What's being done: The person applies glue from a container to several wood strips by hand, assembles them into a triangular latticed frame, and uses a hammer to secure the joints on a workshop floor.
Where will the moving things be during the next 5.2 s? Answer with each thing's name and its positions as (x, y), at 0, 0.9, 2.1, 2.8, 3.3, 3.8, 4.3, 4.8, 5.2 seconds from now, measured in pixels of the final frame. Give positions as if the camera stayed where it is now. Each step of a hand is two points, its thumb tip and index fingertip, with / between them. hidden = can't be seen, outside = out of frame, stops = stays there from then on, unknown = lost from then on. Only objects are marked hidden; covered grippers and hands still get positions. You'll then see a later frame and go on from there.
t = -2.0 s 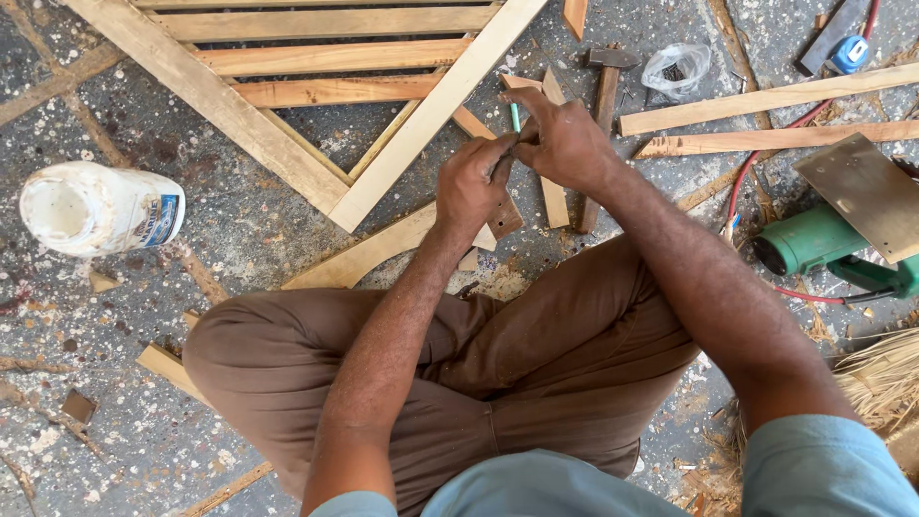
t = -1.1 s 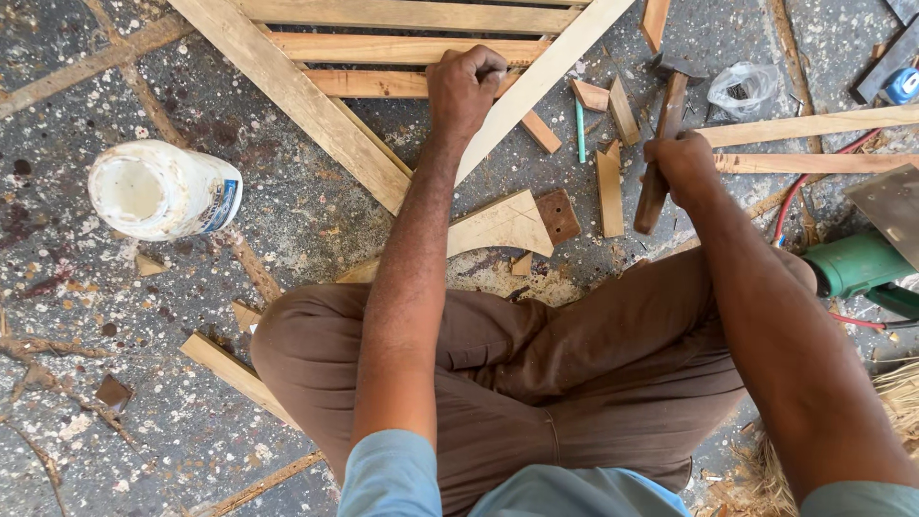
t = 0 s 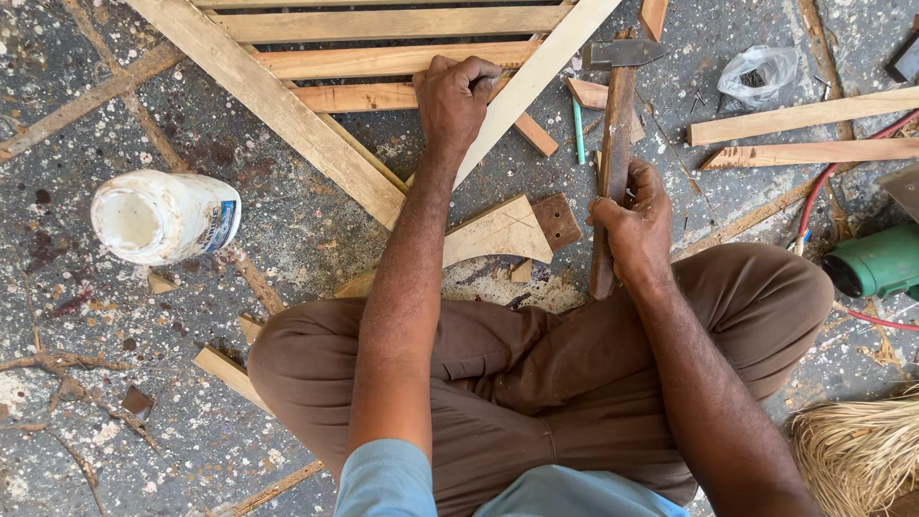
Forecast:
hammer with wooden handle: (617, 141) (571, 101) (552, 102) (551, 89) (537, 108) (551, 87) (569, 84) (534, 110) (535, 106)
left hand: (497, 78)/(494, 76) (501, 88)/(498, 65) (500, 94)/(488, 62) (490, 112)/(479, 85) stops
right hand: (599, 206)/(611, 170) (575, 165)/(607, 130) (563, 160)/(589, 117) (562, 135)/(581, 98) (557, 160)/(568, 119) (564, 137)/(579, 103) (578, 138)/(599, 104) (554, 162)/(567, 123) (550, 161)/(564, 123)

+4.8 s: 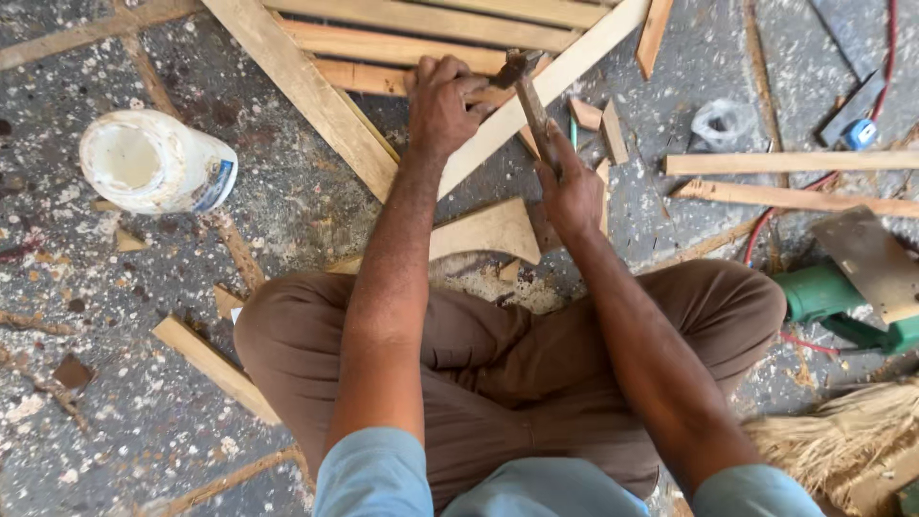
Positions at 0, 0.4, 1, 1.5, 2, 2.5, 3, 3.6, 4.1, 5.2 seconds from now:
hammer with wooden handle: (536, 115) (537, 111) (537, 119) (638, 7) outside (779, 46) (695, 47) (620, 59) (575, 92) (596, 98)
left hand: (493, 110)/(485, 85) (492, 114)/(486, 88) (493, 114)/(489, 89) (573, 103)/(577, 81) (676, 116)/(672, 111) (616, 116)/(628, 101) (502, 70)/(499, 62) (498, 75)/(496, 72) (504, 82)/(504, 70) (497, 95)/(495, 70)
right hand: (543, 168)/(557, 133) (539, 167)/(555, 133) (542, 175)/(553, 144) (619, 105)/(659, 48) (750, 56)/(830, 6) (758, 52)/(825, 16) (665, 89)/(717, 34) (602, 118)/(645, 60) (578, 145)/(599, 101) (592, 147)/(617, 108)

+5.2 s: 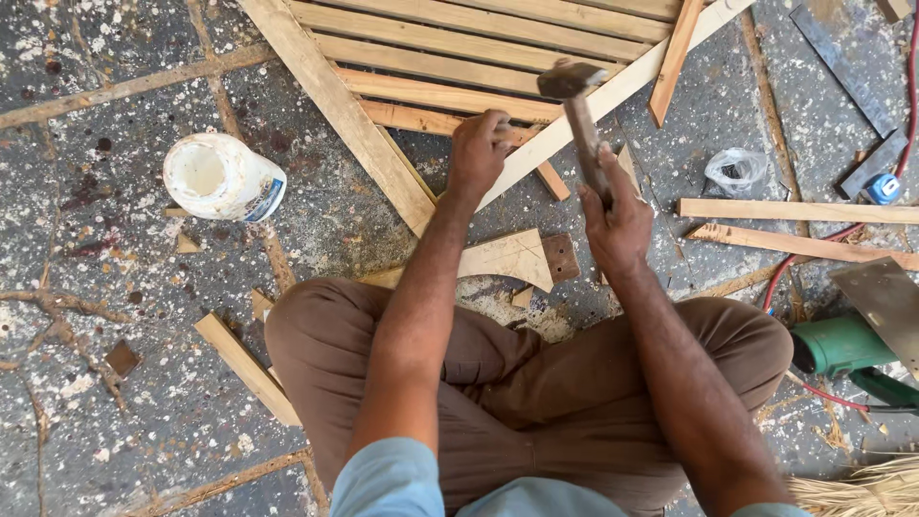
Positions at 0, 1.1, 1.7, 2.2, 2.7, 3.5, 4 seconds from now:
hammer with wooden handle: (586, 141) (587, 140) (570, 142) (592, 146) (558, 151) (656, 68) (770, 42)
left hand: (510, 139)/(508, 118) (503, 131)/(502, 118) (507, 124)/(509, 109) (494, 132)/(503, 121) (491, 130)/(503, 106) (585, 146)/(582, 125) (708, 168)/(709, 161)
right hand: (584, 183)/(604, 149) (579, 182)/(598, 147) (576, 192)/(590, 156) (576, 187)/(585, 171) (567, 194)/(579, 159) (634, 151)/(689, 89) (721, 150)/(785, 98)

